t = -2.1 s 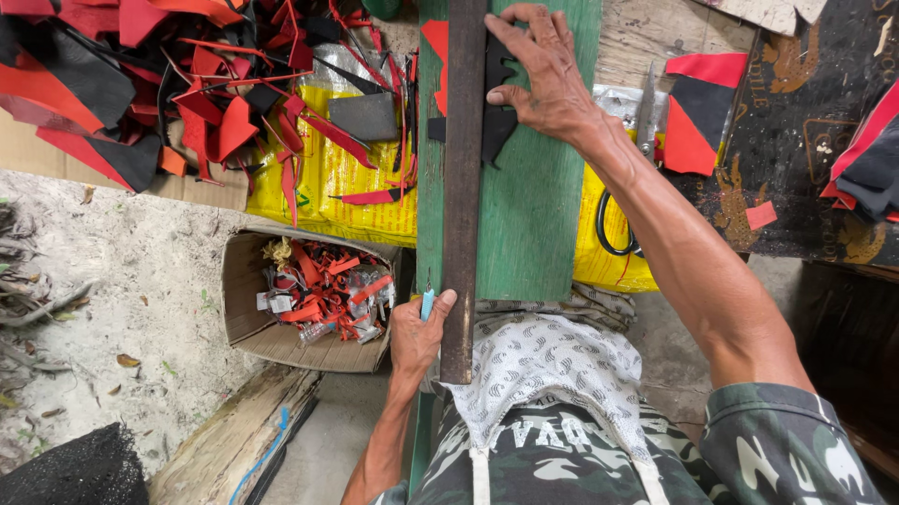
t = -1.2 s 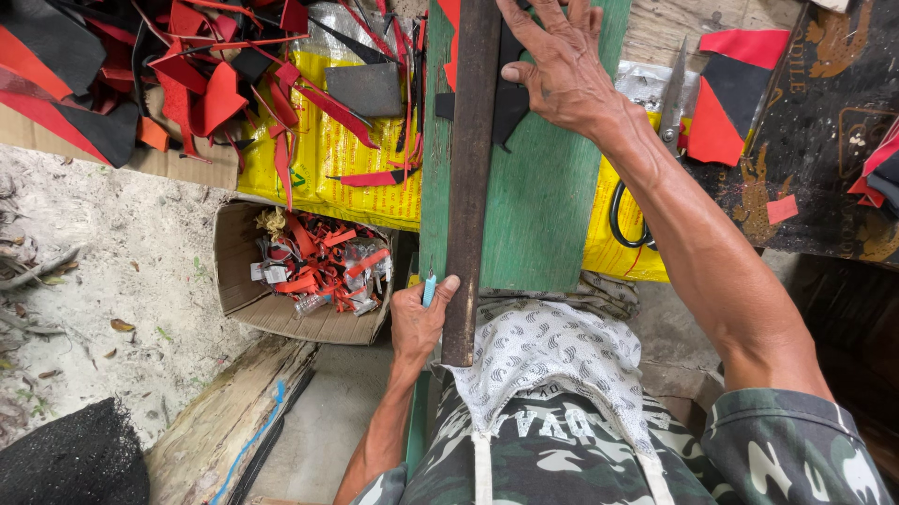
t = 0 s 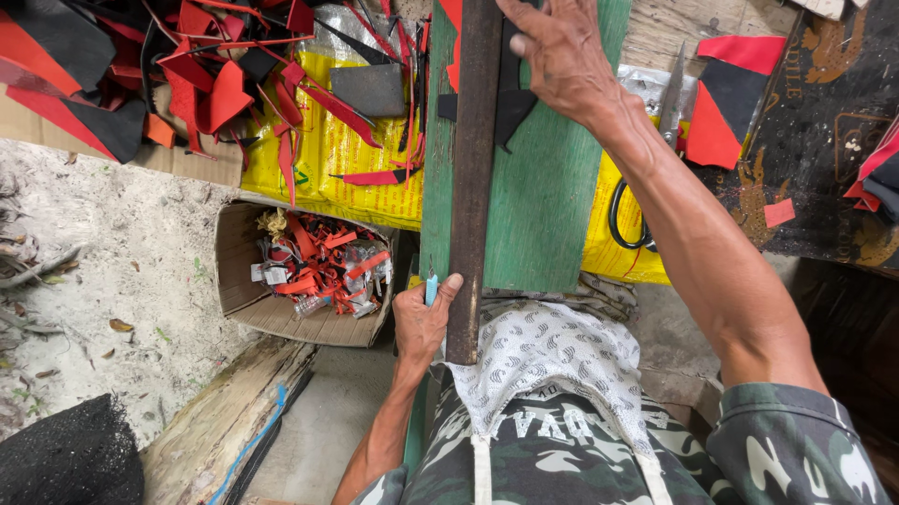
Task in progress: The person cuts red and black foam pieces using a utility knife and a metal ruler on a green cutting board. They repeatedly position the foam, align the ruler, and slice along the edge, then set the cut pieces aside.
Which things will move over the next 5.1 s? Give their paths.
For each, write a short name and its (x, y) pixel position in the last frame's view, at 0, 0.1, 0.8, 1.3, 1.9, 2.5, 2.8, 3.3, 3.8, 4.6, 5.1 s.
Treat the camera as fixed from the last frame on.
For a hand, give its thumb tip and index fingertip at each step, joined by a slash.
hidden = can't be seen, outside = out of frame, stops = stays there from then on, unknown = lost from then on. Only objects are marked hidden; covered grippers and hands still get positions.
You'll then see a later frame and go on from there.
long dark metal ruler: (473, 157) (472, 157) (471, 154) (472, 157) (468, 155) (462, 154) (442, 145) (424, 112) (396, 136) (381, 141) (376, 143)
light blue utility knife: (431, 288) (431, 288) (428, 286) (429, 288) (428, 284) (423, 283) (391, 288) (378, 281) (358, 293) (344, 301) (339, 306)
notched red and black foam piece: (500, 63) (499, 62) (497, 58) (497, 62) (492, 60) (490, 57) (536, 62) (539, 82) outside outside outside
left hand: (456, 279)/(443, 314) (455, 277)/(443, 312) (456, 277)/(452, 297) (458, 279)/(451, 306) (456, 274)/(446, 308) (449, 273)/(438, 302) (417, 275)/(416, 295) (401, 272)/(392, 273) (382, 284)/(376, 304) (368, 292)/(367, 310) (363, 295)/(363, 310)
right hand: (528, 46)/(509, 4) (537, 15)/(529, 12) outside/(544, 17) outside/(547, 15) (478, 110)/outside (509, 5)/outside (577, 0)/outside (542, 76)/(527, 57) outside outside (652, 28)/outside

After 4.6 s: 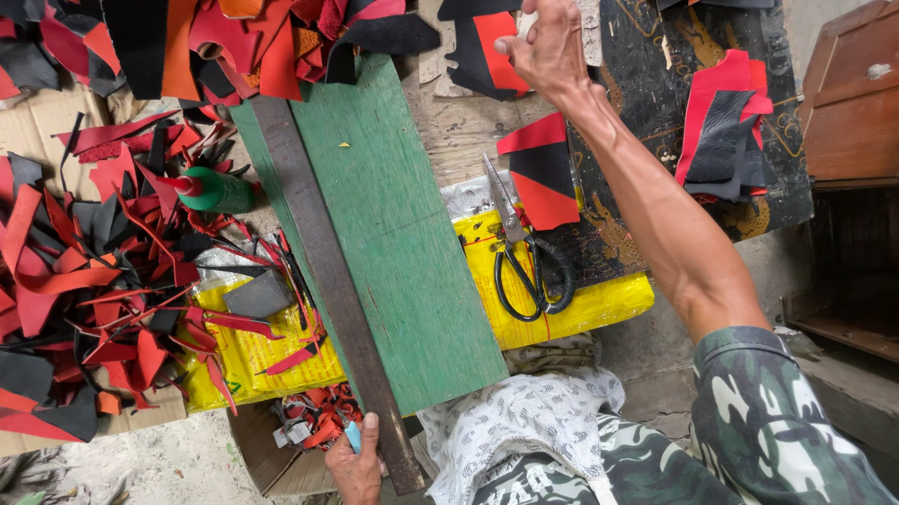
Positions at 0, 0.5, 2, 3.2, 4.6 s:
right hand: (502, 46)/(516, 12) (494, 111)/(495, 30) (503, 122)/(502, 27) (493, 133)/(502, 61) (488, 130)/(493, 76)

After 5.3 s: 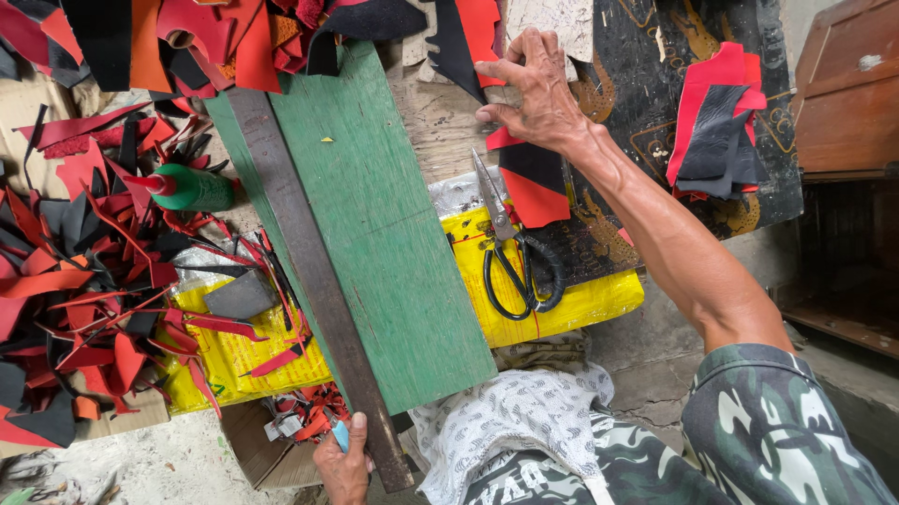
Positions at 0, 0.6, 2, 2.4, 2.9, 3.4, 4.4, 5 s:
long dark metal ruler: (316, 275) (316, 275) (341, 247) (345, 286) (379, 260) (386, 256) stops
light blue utility knife: (341, 435) (340, 434) (359, 402) (334, 441) (388, 398) stops
notched red and black foam piece: (465, 34) (468, 33) (417, 106) (394, 168) (357, 166) (364, 168) (367, 179) (363, 184)
off-white cardboard template: (556, 17) (556, 17) (557, 44) (517, 103) stops
left hand: (359, 416)/(365, 428) (359, 415)/(365, 427) (375, 388)/(372, 418) (369, 419)/(375, 421) (409, 380)/(416, 381) (414, 370)/(420, 382) (415, 373)/(423, 387) (413, 375)/(421, 393)
right hand: (479, 122)/(480, 67) (507, 78)/(487, 71) (439, 45)/(459, 46) (400, 122)/(402, 107) (350, 110)/(370, 117) (372, 108)/(388, 120) (372, 135)/(366, 133) (383, 159)/(354, 155)

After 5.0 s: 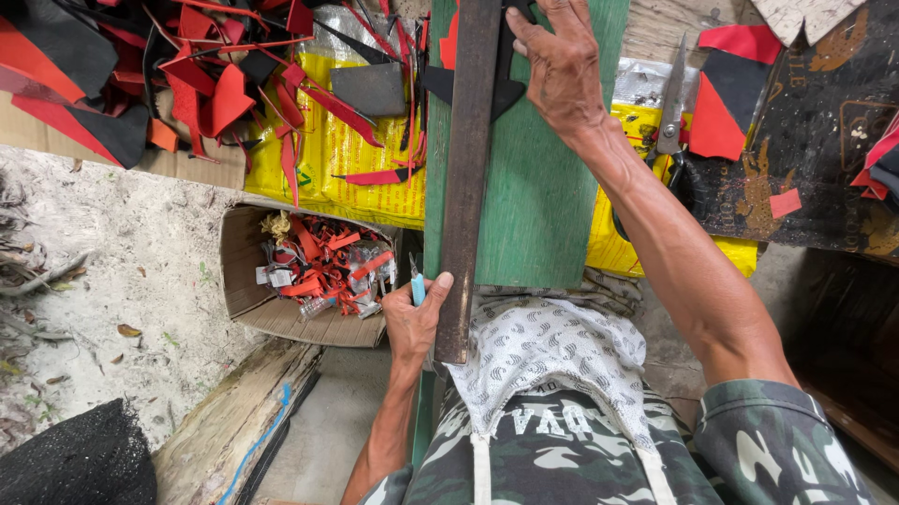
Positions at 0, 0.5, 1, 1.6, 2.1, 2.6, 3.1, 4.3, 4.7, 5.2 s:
long dark metal ruler: (468, 154) (468, 154) (467, 151) (469, 151) (465, 152) (463, 158) (463, 161) (457, 173) stops
light blue utility knife: (417, 288) (417, 288) (417, 285) (421, 290) (381, 180) (356, 176) (345, 150) (442, 27) (444, 31) (442, 52)
notched red and black foam piece: (494, 53) (493, 51) (491, 47) (490, 52) (481, 58) (475, 66) (478, 70) (470, 78) stops
left hand: (446, 277)/(443, 297) (448, 278)/(444, 295) (446, 275)/(443, 296) (450, 280)/(445, 301) (377, 187)/(396, 186) (355, 156)/(374, 176) (350, 181)/(347, 158) (441, 32)/(447, 19) (440, 31)/(443, 43) (438, 52)/(439, 61)
right hand: (528, 34)/(505, 12) (512, 47)/(505, 15) (490, 56)/outside (478, 109)/outside (476, 129)/outside (471, 127)/outside (469, 133)/(471, 2) (473, 141)/(467, 13) (473, 139)/(467, 12) (470, 138)/(466, 4)

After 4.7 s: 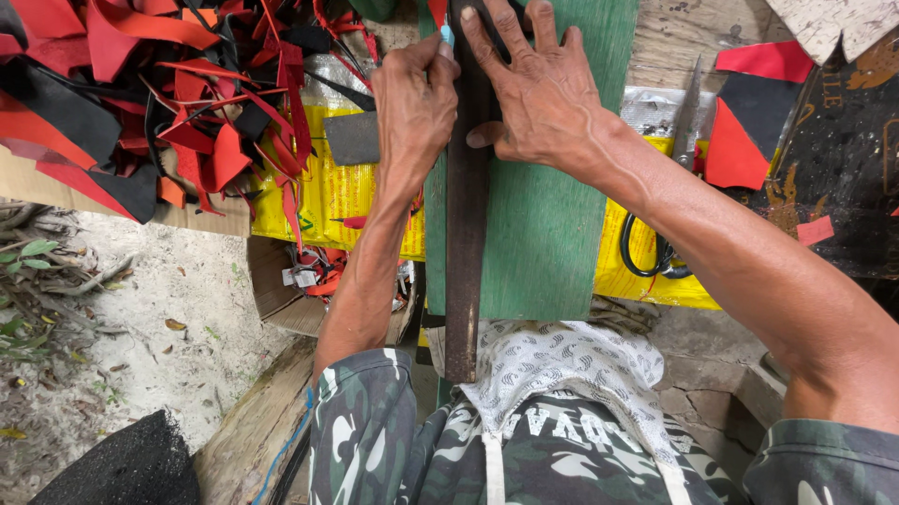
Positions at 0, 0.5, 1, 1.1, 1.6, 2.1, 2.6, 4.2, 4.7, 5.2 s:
light blue utility knife: (447, 38) (445, 60) (446, 101) (446, 112) (449, 124) (444, 186) (442, 31) (442, 103) (446, 159) (437, 185)
left hand: (443, 39)/(447, 49) (441, 62)/(444, 68) (444, 109)/(444, 115) (444, 118)/(444, 110) (448, 135)/(448, 123) (441, 193)/(445, 176) (439, 38)/(448, 20) (437, 109)/(443, 112) (440, 168)/(444, 149) (434, 191)/(436, 168)
right hand: (483, 144)/(470, 14) (480, 144)/(468, 7) (477, 140)/(466, 9) (476, 139)/(468, 7) (474, 142)/(475, 8) (476, 139)/(474, 11) (482, 139)/(468, 8) (468, 138)/(471, 29) (470, 136)/(477, 42) (473, 138)/(467, 23)

